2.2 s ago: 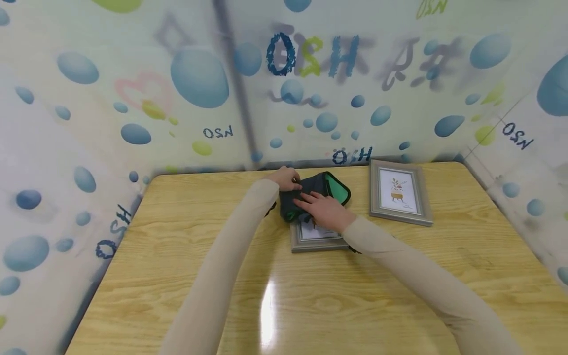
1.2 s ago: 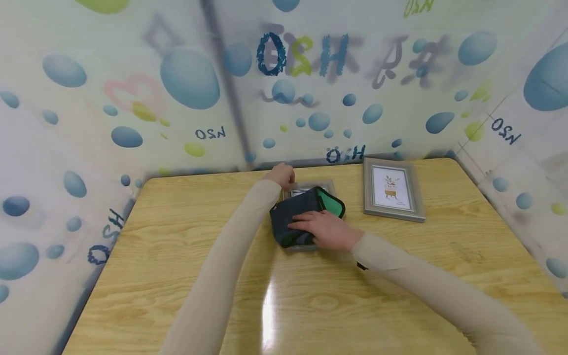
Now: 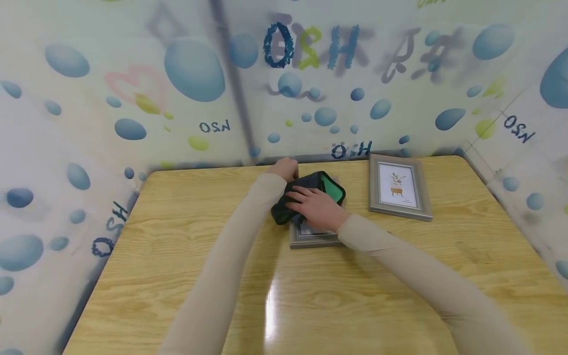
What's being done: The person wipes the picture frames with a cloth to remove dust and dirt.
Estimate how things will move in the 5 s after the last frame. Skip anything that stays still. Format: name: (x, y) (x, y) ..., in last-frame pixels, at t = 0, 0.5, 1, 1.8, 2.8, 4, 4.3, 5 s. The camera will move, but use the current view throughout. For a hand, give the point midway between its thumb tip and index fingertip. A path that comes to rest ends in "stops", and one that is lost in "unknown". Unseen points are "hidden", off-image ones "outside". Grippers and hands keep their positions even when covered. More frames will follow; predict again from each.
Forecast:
dark gray and green cloth: (308, 193) (298, 211) (299, 206) (301, 221) (318, 202) (309, 189) (309, 201) (304, 176)
left hand: (291, 180) (292, 182) (289, 183) (290, 185) (273, 193) (297, 242) stops
right hand: (290, 211) (282, 238) (282, 229) (282, 245) (311, 211) (292, 205) (293, 217) (285, 193)

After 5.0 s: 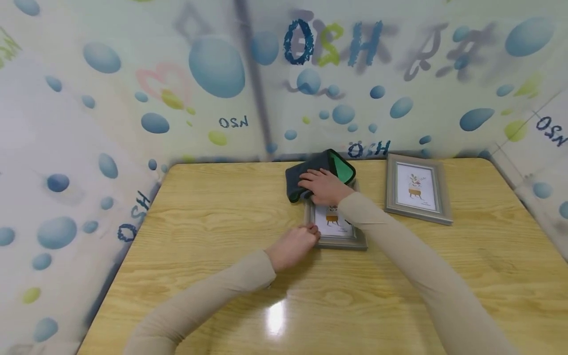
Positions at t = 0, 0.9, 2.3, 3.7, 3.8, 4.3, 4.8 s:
dark gray and green cloth: (319, 174) (320, 169) (322, 169) (428, 160) (435, 162) (457, 162) (466, 172)
gray picture frame with plant print: (335, 214) (335, 214) (334, 209) (251, 190) (248, 189) stops
left hand: (310, 237) (309, 238) (307, 239) (226, 214) (224, 214) (278, 204) (389, 200)
right hand: (300, 190) (298, 184) (329, 168) (442, 149) (450, 149) (474, 149) (485, 158)

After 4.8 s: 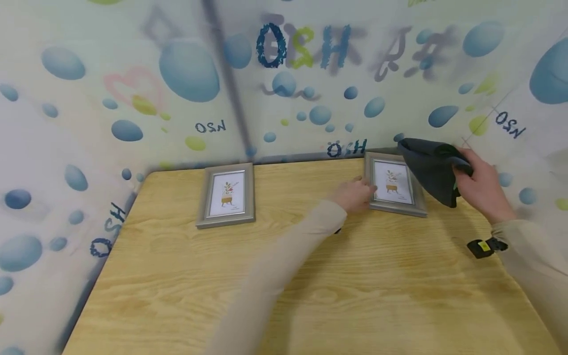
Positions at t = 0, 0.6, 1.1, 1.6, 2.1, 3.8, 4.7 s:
dark gray and green cloth: (435, 167) (438, 174) (427, 176) (394, 173) (355, 161) (333, 166) hidden
gray picture frame with plant print: (393, 183) (389, 183) (364, 190) (336, 202) (320, 207) stops
left hand: (367, 197) (368, 202) (342, 211) (315, 226) (298, 234) stops
right hand: (451, 153) (455, 163) (441, 165) (406, 163) (360, 153) (322, 173) unknown

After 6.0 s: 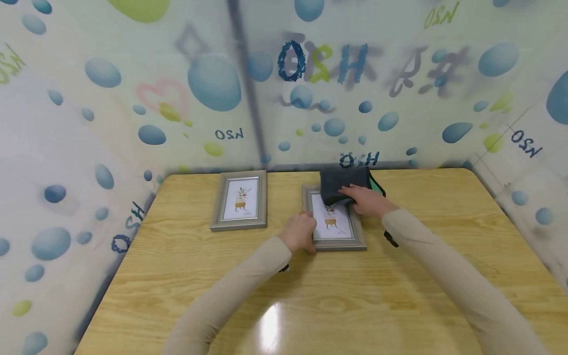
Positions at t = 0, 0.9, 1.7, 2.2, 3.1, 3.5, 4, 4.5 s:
dark gray and green cloth: (348, 183) (348, 190) (365, 231) (364, 207) (369, 227) (358, 198) (335, 188) (334, 190)
right hand: (342, 198) (344, 205) (361, 246) (353, 198) (358, 225) (346, 199) (315, 201) (319, 206)

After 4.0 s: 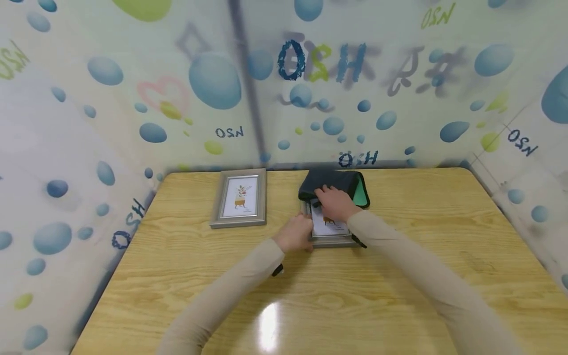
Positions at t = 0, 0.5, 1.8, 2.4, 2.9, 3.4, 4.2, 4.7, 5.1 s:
dark gray and green cloth: (334, 186) (333, 188) (345, 203) (327, 203) (346, 210) (346, 210) (332, 216) (328, 217) (335, 219)
left hand: (306, 245) (306, 245) (307, 242) (307, 246) (308, 238) (300, 204) stops
right hand: (314, 199) (318, 204) (327, 218) (322, 221) (333, 231) (332, 231) (328, 237) (319, 236) (334, 238)

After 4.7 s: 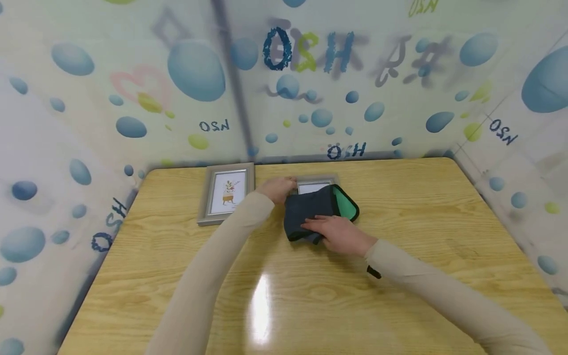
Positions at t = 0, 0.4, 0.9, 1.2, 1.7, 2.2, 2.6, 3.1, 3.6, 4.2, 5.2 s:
dark gray and green cloth: (319, 211) (325, 213) (327, 216) (301, 228) (341, 227) (343, 229) (307, 231) (344, 230) (349, 230) (317, 227) (315, 207)
left hand: (287, 198) (288, 201) (288, 200) (288, 198) (290, 200) (289, 200) (290, 200) (288, 204) (288, 204) (291, 195) (298, 240)
right hand: (310, 230) (324, 232) (317, 236) (307, 246) (348, 245) (336, 247) (296, 252) (336, 248) (337, 248) (318, 240) (300, 219)

